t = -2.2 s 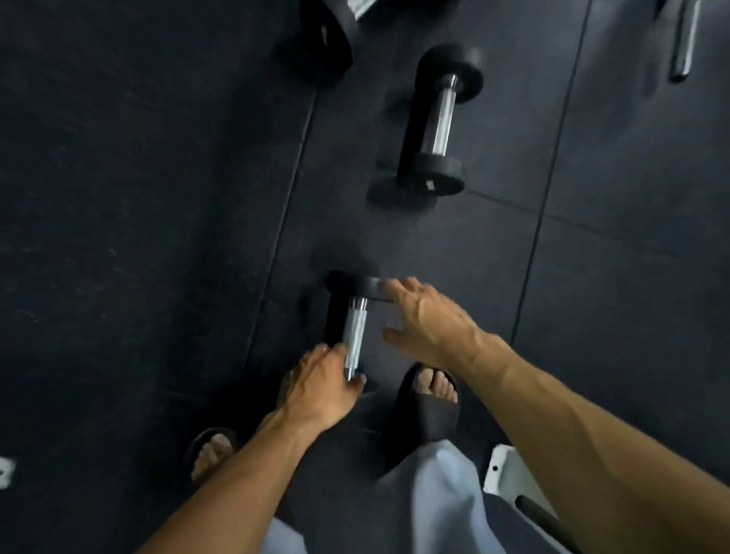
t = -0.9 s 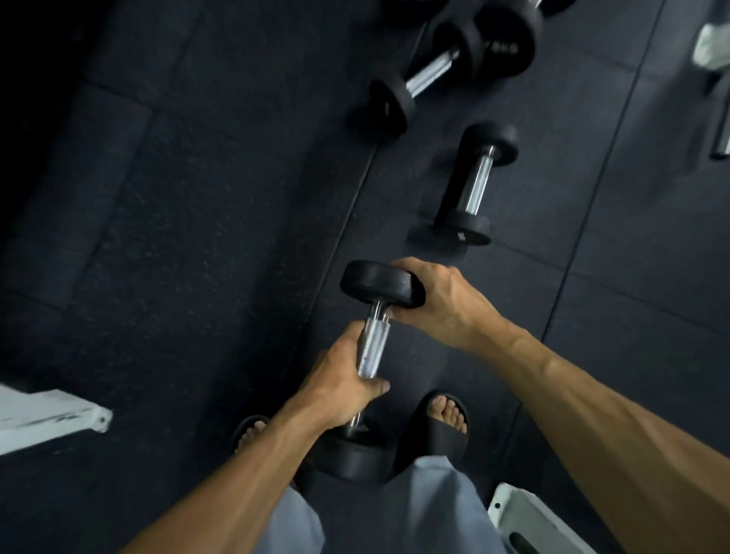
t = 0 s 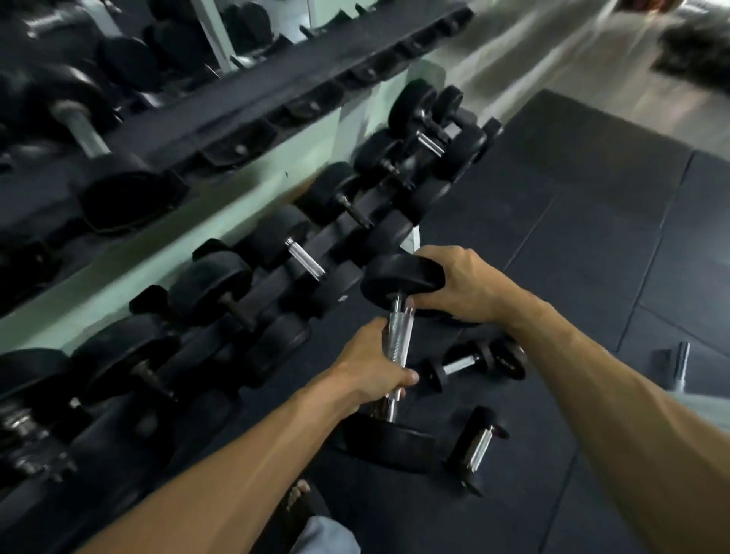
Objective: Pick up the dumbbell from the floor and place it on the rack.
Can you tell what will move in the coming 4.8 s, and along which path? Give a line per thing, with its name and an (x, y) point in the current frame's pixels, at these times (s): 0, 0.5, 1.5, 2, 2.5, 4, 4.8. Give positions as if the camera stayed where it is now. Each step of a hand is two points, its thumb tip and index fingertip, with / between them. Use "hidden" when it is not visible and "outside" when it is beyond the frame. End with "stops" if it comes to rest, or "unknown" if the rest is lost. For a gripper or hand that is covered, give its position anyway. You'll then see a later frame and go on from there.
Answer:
black dumbbell with chrome handle: (396, 356) (315, 172) (212, 103) (212, 104) (205, 84) hidden hidden
left hand: (417, 377)/(402, 326) (331, 179)/(316, 156) (223, 93)/(189, 84) (227, 94)/(198, 87) (213, 75)/(190, 61) (509, 381)/(495, 361) (487, 467)/(476, 440)
right hand: (408, 304)/(408, 277) (314, 117)/(305, 94) (194, 60)/(176, 40) (194, 63)/(179, 46) (208, 44)/(198, 22) (527, 355)/(522, 332) (495, 435)/(499, 413)

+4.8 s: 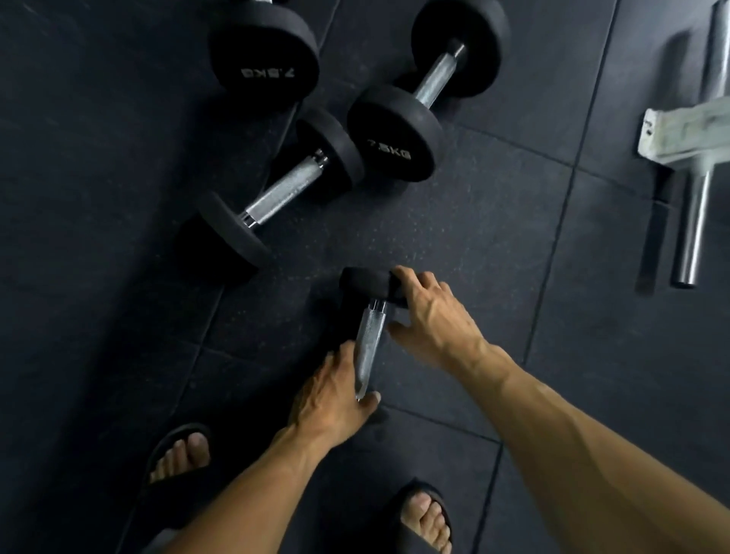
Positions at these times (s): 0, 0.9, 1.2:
small black 5 kg dumbbell: (368, 348) (341, 367) (147, 328)
left hand: (382, 391)/(356, 341) (355, 433)/(340, 367) (209, 494)/(182, 333)
right hand: (388, 322)/(391, 270) (353, 306)/(361, 275) (154, 97)/outside

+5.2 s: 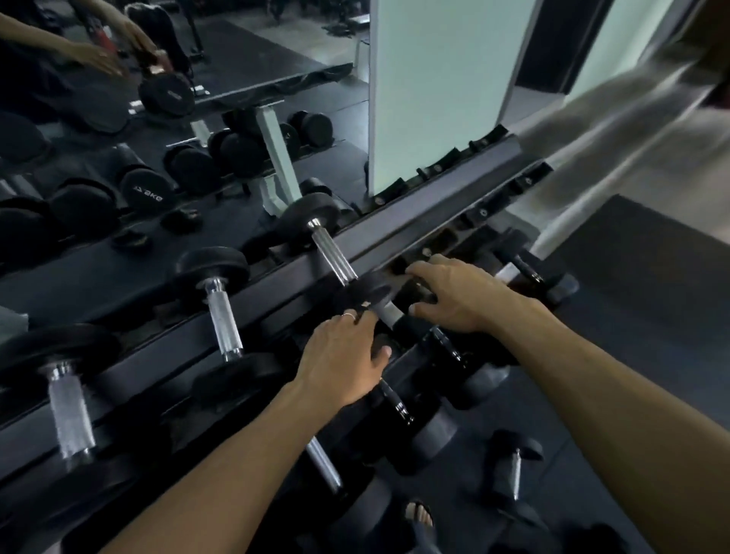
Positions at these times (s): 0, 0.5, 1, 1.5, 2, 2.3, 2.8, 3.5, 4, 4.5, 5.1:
small black 5 kg dumbbell: outside outside outside outside outside outside outside (557, 348) (470, 243) (423, 204) (416, 204)
left hand: (394, 338)/(381, 305) (557, 518)/(533, 477) outside outside outside outside outside/(625, 546) (568, 381)/(549, 334) (485, 266)/(457, 233) (440, 214)/(410, 201) (433, 215)/(404, 205)
right hand: (410, 306)/(407, 269) (576, 491)/(572, 447) outside outside outside outside (673, 544)/(663, 506) (584, 311)/(566, 282) (480, 210)/(466, 194) (417, 173)/(401, 166) (407, 180)/(392, 170)

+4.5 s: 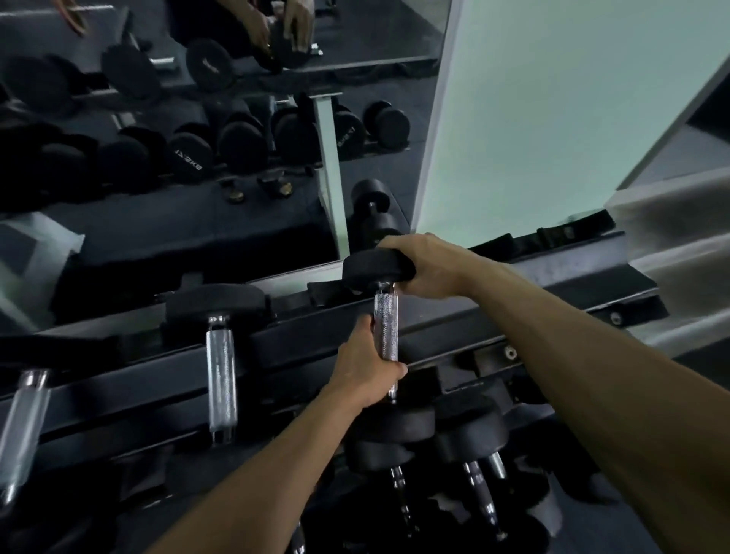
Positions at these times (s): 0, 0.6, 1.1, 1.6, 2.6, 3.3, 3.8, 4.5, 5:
small black 5 kg dumbbell: (387, 339) (384, 331) (383, 325) stops
left hand: (406, 366)/(378, 320) (405, 355)/(376, 316) (406, 347)/(383, 312) (402, 357)/(376, 320) outside outside outside outside outside
right hand: (398, 287)/(380, 267) (388, 284)/(372, 262) (389, 279)/(371, 257) (408, 299)/(414, 251) outside outside outside outside outside

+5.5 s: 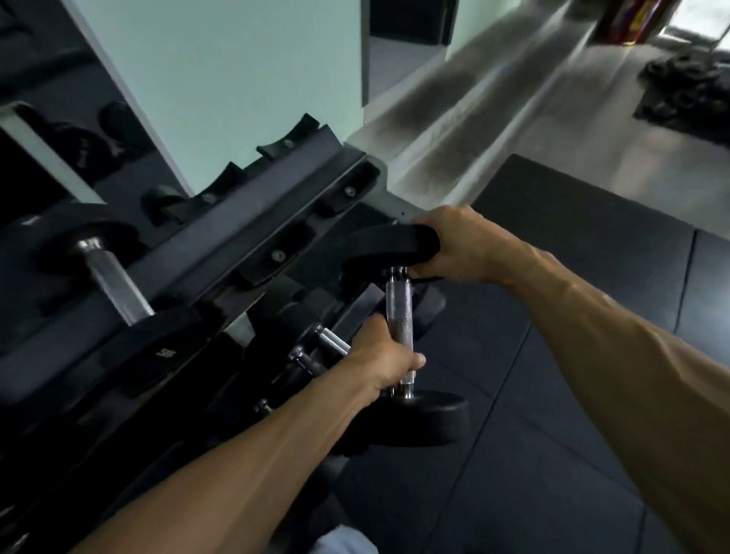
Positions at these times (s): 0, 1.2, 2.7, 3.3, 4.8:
black 7.5 kg dumbbell: (400, 329) (242, 195) stops
left hand: (425, 356)/(403, 332) (272, 206)/(251, 204) (303, 367)/(288, 338) outside outside
right hand: (412, 273)/(416, 251) (223, 157)/(215, 142) (318, 324)/(317, 279) outside/(517, 544) outside

